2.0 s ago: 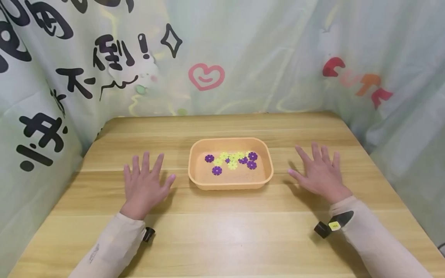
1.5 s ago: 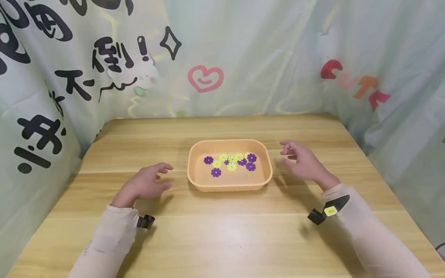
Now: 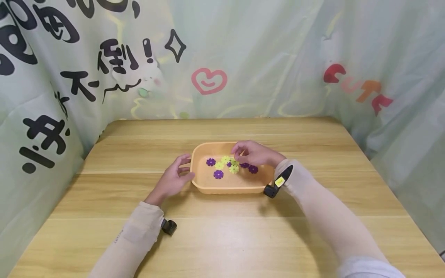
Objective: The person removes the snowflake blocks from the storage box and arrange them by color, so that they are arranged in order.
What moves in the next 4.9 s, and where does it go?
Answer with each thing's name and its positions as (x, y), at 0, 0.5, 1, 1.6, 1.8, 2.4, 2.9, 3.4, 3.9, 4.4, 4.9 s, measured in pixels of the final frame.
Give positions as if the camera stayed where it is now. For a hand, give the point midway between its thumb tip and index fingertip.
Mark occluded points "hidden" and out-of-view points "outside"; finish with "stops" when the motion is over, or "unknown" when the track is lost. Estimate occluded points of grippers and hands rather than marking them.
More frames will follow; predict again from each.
yellow snowflake block: (234, 169) (234, 169) (234, 169) (234, 169) (234, 171) (235, 169) (234, 162) (240, 159) (245, 155) (253, 148) (262, 146)
right hand: (238, 158) (238, 163) (239, 169) (238, 172) (238, 172) (240, 171) (237, 166) (241, 162) (247, 157) (255, 150) (265, 148)

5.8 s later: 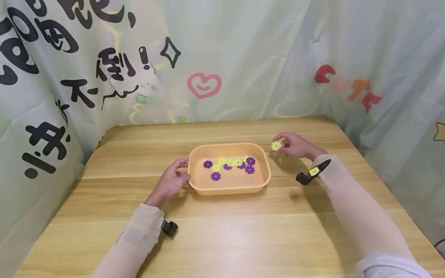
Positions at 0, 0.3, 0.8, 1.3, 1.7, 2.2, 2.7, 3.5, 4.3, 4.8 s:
yellow snowflake block: (276, 145) (281, 149) (283, 153) stops
right hand: (280, 147) (286, 150) (287, 154) (287, 156) (287, 156) (287, 156) (285, 151) (272, 144) (254, 143) (244, 148)

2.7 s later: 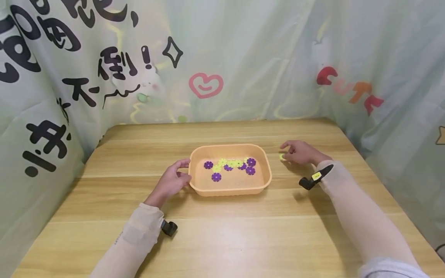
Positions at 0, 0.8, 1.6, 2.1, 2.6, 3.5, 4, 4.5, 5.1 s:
right hand: (286, 153) (273, 145) (255, 144) (246, 148) (235, 156) (233, 166) (235, 168) stops

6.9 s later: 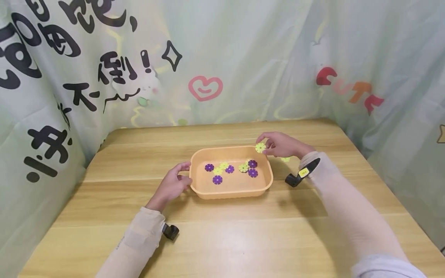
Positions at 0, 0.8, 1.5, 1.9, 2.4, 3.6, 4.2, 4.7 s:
yellow snowflake block: (261, 148) (279, 149) (290, 152) (294, 155) stops
right hand: (264, 149) (283, 151) (294, 154) (298, 155) (299, 158) (297, 157) (290, 150) (278, 146)

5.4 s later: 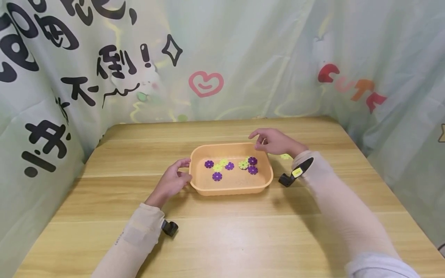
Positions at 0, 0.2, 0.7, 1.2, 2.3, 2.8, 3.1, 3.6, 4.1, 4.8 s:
yellow snowflake block: (224, 163) (224, 163) (224, 163) (224, 163) (225, 164) (225, 165) (226, 166) (227, 165) (231, 161) (238, 156)
right hand: (256, 144) (249, 147) (237, 153) (229, 158) (229, 167) (228, 168) (230, 168) (232, 166) (233, 165) (240, 158)

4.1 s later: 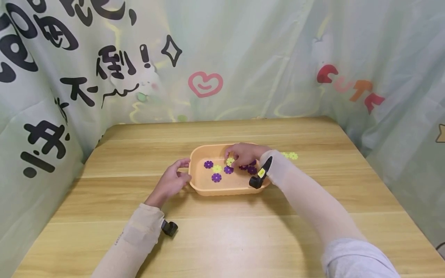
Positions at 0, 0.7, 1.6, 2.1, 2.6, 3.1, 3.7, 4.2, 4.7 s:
yellow snowflake block: (230, 161) (238, 156) (251, 146) (261, 144) (271, 144) (281, 147) (292, 149) (299, 151) (302, 153)
right hand: (232, 165) (239, 158) (254, 148) (264, 145) (275, 146) (284, 148) (295, 150) (303, 152) (306, 155)

